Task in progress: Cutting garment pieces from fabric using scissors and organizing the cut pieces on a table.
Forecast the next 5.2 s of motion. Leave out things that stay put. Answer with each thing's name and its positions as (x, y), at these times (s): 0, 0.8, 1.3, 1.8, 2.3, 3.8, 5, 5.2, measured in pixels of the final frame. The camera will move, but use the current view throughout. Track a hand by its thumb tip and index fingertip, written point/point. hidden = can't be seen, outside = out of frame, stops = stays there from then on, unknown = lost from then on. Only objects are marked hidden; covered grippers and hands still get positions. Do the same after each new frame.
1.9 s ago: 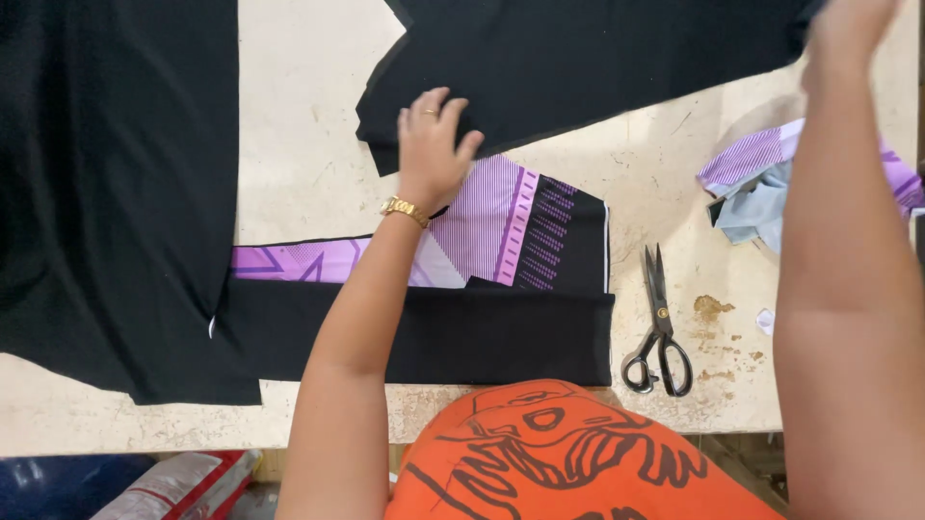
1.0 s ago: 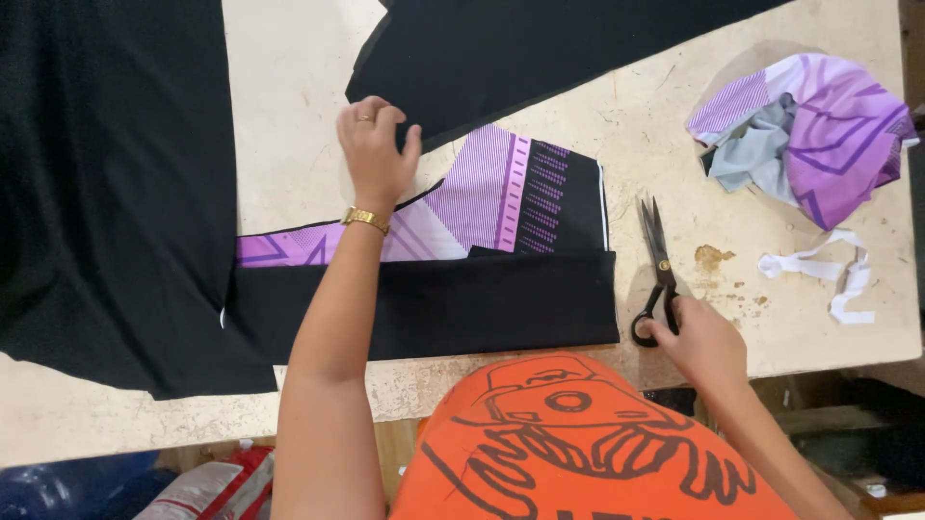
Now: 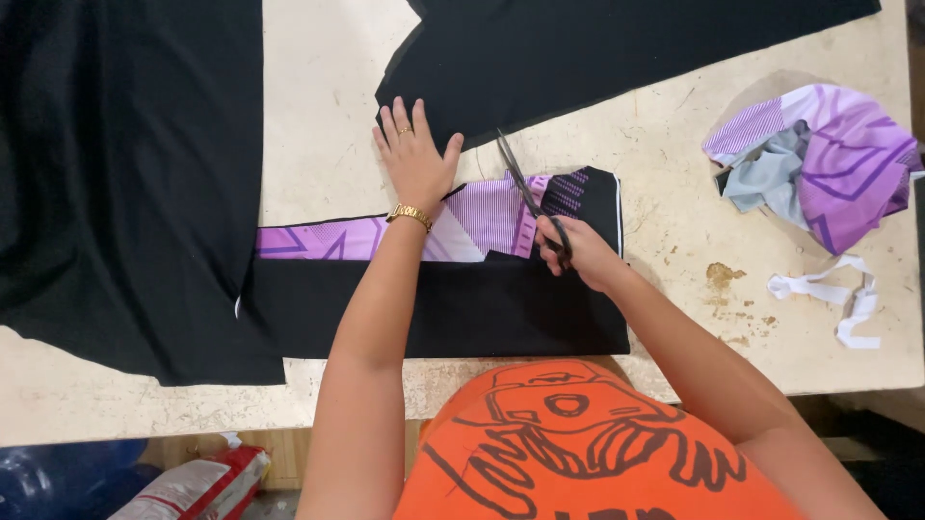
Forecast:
black tailor's scissors: (530, 199) (505, 164) (492, 130) (481, 89) (467, 52) outside (730, 247) (756, 299)
small black fabric scrap: hidden hidden hidden hidden hidden (426, 76) (333, 210) (268, 461)
left hand: (459, 137)/(419, 102) (453, 137)/(408, 103) (457, 142)/(409, 106) (457, 138)/(411, 105) (459, 138)/(409, 102) (457, 129)/(410, 97) (291, 267)/(290, 256) (176, 493)/(187, 473)
right hand: (534, 218)/(537, 239) (509, 178)/(513, 207) (486, 144)/(499, 179) (477, 101)/(492, 143) (464, 62)/(484, 107) outside/(453, 3) (717, 281)/(748, 293) (736, 337)/(775, 365)

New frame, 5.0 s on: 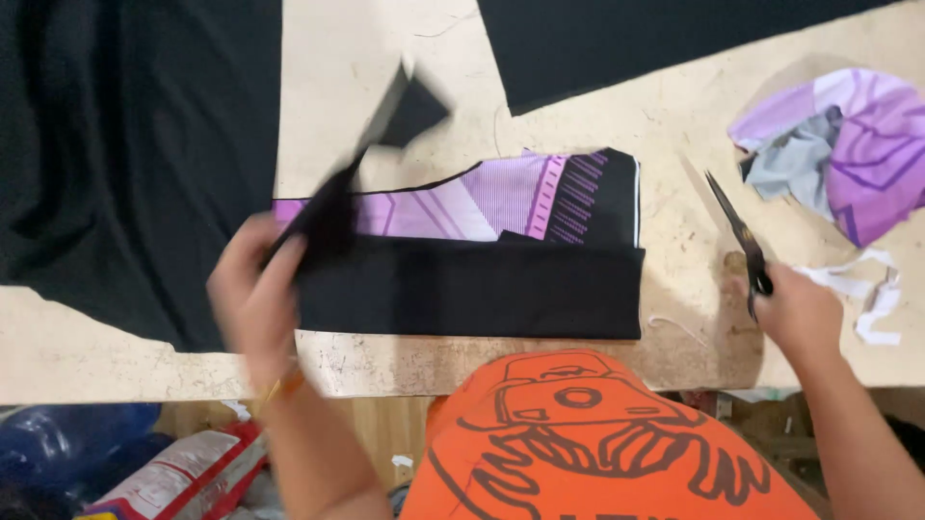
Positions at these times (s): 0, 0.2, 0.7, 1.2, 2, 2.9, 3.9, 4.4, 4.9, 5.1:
black tailor's scissors: (747, 243) (772, 296) (763, 267) (763, 267) (763, 267) (763, 293) (727, 213) (699, 194) (689, 194) (680, 192)
small black fabric scrap: (344, 188) (273, 435) hidden hidden hidden hidden hidden hidden hidden hidden
purple patterned garment piece: (470, 207) (470, 207) (470, 207) (496, 216) (475, 220) stops
left hand: (301, 243)/(300, 233) (184, 461)/(194, 442) (395, 247)/(381, 225) (524, 153)/(520, 152) (455, 129)/(449, 114) (547, 300)/(515, 241) (654, 243)/(618, 191) stops
right hand: (732, 277)/(764, 290) (749, 335)/(788, 366) (700, 217)/(704, 211) (619, 167)/(622, 160) (619, 159)/(620, 145) (741, 339)/(767, 319) (744, 258)/(773, 229) (728, 242)/(748, 212) (721, 228)/(740, 208) (710, 224)/(729, 202)

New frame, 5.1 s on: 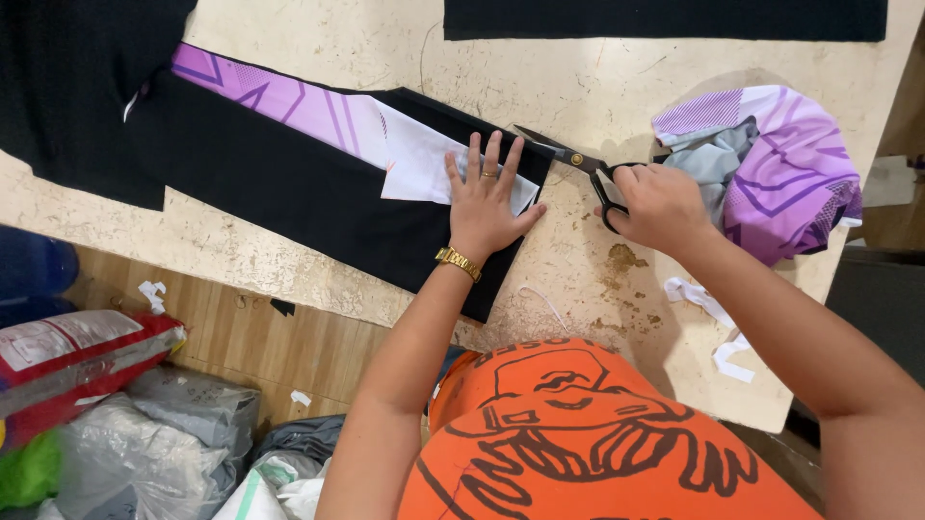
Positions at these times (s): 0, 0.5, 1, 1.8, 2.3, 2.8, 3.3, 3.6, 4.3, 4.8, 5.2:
black tailor's scissors: (580, 160) (564, 152) (574, 154) (545, 148) (524, 133) (493, 116) (458, 95) (469, 63) (621, 276) (574, 254) (574, 254)
long black fabric panel: (662, 19) (662, 19) (662, 19) (662, 19) (662, 19) (662, 19) (662, 19) (662, 19) (662, 19) (662, 19) outside
left hand: (545, 209)/(520, 139) (545, 208)/(517, 140) (545, 203)/(508, 151) (544, 206)/(513, 159) (544, 209)/(512, 161) (544, 210)/(511, 161) (544, 211)/(509, 160) (544, 212)/(513, 157) (528, 237)/(517, 191) (396, 46)/outside outside
right hand: (609, 211)/(627, 189) (597, 200)/(614, 177) (605, 201)/(623, 182) (581, 200)/(591, 177) (561, 175)/(573, 161) (538, 147)/(546, 137) (510, 125)/(514, 112) (507, 125)/(526, 100) (607, 325)/(635, 308) (550, 195)/(599, 177) outside

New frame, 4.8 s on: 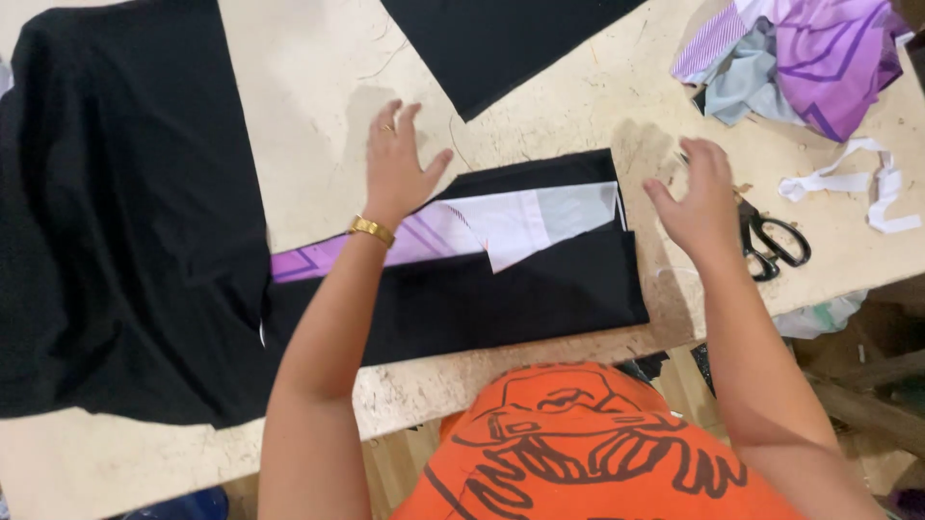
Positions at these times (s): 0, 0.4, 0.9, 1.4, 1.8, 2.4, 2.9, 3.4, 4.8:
long black fabric panel: (499, 40) outside outside (468, 54) (473, 59) (482, 110) (483, 117) (491, 120) (497, 97)
left hand: (449, 149)/(418, 106) (433, 16)/outside (423, 76)/(383, 62) (358, 135)/(337, 138) (363, 126)/(363, 136) (366, 163)/(357, 156) (372, 171)/(359, 157) (379, 180)/(364, 165) (399, 168)/(386, 163)
right hand: (650, 178)/(681, 139) outside outside (588, 43)/(604, 29) (599, 49)/(608, 53) (608, 127)/(622, 112) (612, 135)/(624, 118) (622, 136)/(629, 119) (626, 122)/(620, 120)

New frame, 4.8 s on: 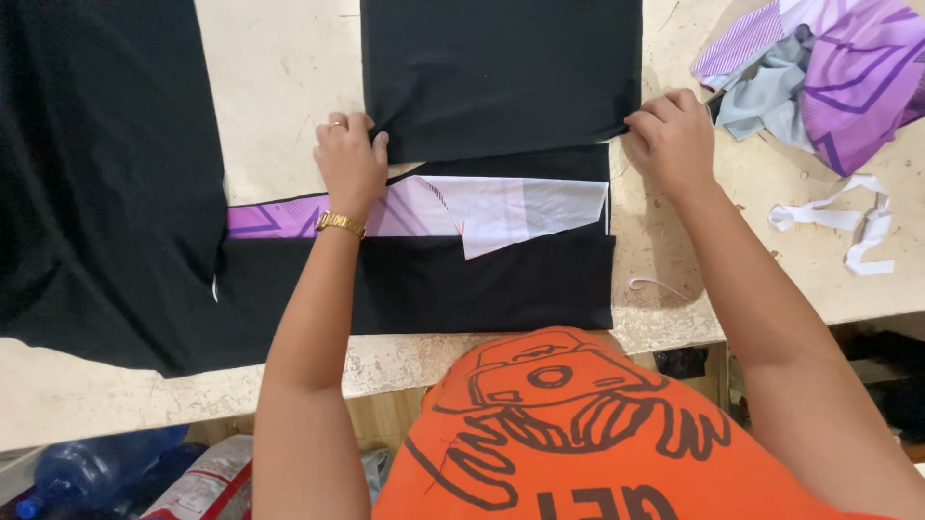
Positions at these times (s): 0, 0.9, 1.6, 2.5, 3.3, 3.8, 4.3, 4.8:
black tailor's scissors: (729, 261) (729, 261) (729, 261) (729, 261) (729, 261) (729, 261) (741, 220) (745, 229)
long black fabric panel: (500, 75) (509, 73) (513, 59) stops
purple patterned garment piece: (441, 208) (441, 208) (441, 208) (469, 198) (483, 176) (480, 172) (443, 194) (443, 194)
left hand: (383, 136)/(368, 128) (405, 89)/(389, 60) (461, 39)/outside (482, 248)/(477, 233) (492, 94)/(487, 106) (492, 78)/(479, 83) (527, 164)/(514, 124) (544, 167)/(512, 108)
right hand: (635, 124)/(628, 121) (630, 138)/(612, 110) (597, 115)/(602, 63) (589, 220)/(588, 212) (600, 144)/(599, 141) (604, 123)/(607, 116) (731, 263)/(753, 241) (734, 284)/(751, 254)

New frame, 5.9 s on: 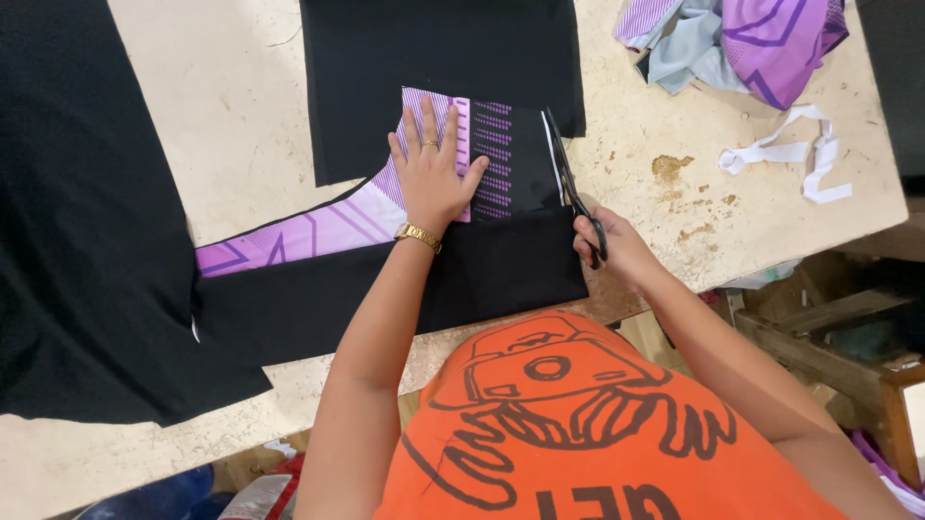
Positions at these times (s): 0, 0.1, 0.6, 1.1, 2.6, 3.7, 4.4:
black tailor's scissors: (571, 188) (570, 188) (570, 181) (586, 178) (593, 116) (542, 105) (508, 101)
right hand: (578, 216)/(578, 229) (575, 219)/(576, 229) (576, 204)/(577, 219) (598, 200)/(606, 226) (621, 142)/(649, 136) (567, 132)/(592, 125) (524, 134)/(565, 121)

